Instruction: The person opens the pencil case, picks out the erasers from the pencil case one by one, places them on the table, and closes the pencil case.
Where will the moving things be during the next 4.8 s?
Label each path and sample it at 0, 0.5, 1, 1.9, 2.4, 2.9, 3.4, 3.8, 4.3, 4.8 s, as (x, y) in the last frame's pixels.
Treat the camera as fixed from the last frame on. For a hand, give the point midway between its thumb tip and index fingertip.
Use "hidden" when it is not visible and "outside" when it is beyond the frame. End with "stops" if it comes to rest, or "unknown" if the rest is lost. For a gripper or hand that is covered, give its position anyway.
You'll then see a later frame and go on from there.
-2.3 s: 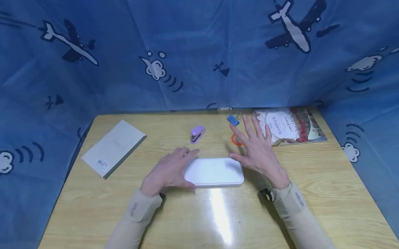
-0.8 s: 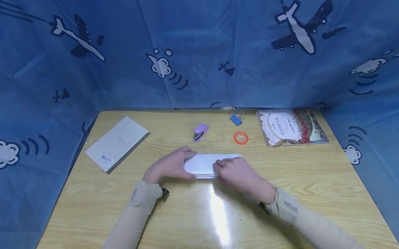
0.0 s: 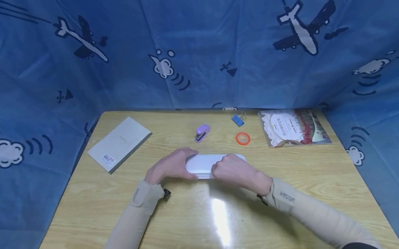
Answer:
white pencil case: (216, 166) (215, 167) (214, 168) (215, 162) (215, 159) stops
pale green eraser: hidden hidden hidden (196, 163) (196, 163) (196, 163) (197, 163) (225, 160) (260, 157) (267, 158)
left hand: (199, 164) (199, 164) (196, 165) (189, 158) (194, 162) stops
right hand: (220, 170) (221, 169) (220, 166) (217, 140) (218, 137) (203, 160) (202, 160) (228, 155) (260, 157) (268, 159)

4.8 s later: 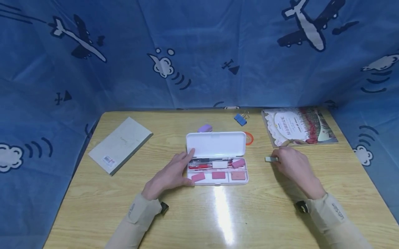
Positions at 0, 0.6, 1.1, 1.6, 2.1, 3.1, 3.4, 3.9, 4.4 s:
white eraser: (220, 165) (220, 165) (220, 165) (219, 165) (219, 165) (249, 159) (268, 158) (291, 160) (299, 161)
right hand: (272, 159) (261, 152) (230, 157) (221, 164) (221, 162) (250, 157) (266, 156) (288, 157) (296, 158)

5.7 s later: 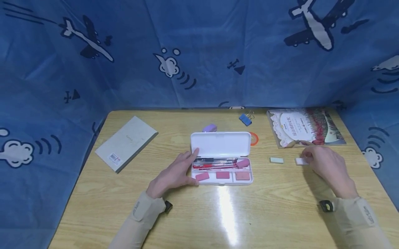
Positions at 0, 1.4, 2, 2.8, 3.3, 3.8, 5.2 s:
pink eraser: (243, 163) (242, 163) (243, 164) (248, 163) (269, 166) (279, 173) hidden
right hand: (298, 155) (239, 161) (241, 161) (247, 162) (267, 166) (276, 172) (264, 166)

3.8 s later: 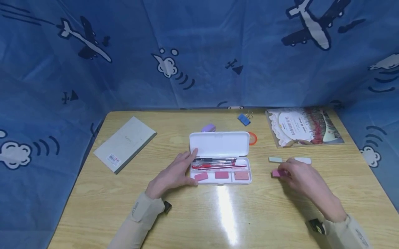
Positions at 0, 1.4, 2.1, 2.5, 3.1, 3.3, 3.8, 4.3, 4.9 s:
pink eraser: (201, 177) (201, 177) (201, 177) (201, 177) (200, 177) (200, 177) (200, 176) (212, 170) (259, 163)
right hand: (275, 171) (263, 165) (219, 170) (208, 175) (201, 175) (199, 174) (201, 174) (213, 169) (255, 162)

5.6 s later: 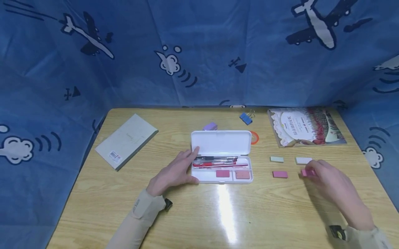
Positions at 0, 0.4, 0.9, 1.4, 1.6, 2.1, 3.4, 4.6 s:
pink eraser: (223, 174) (223, 174) (223, 174) (223, 174) (223, 174) (223, 174) (223, 171) (285, 191)
right hand: (298, 172) (299, 175) (299, 175) (290, 166) (273, 164) (229, 172) (224, 170) (283, 187)

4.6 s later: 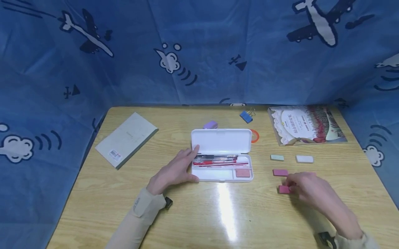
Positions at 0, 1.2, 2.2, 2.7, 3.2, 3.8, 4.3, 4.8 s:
right hand: (283, 186) (281, 184) (242, 172) (241, 174) (246, 173) (244, 170) (242, 169) (242, 166)

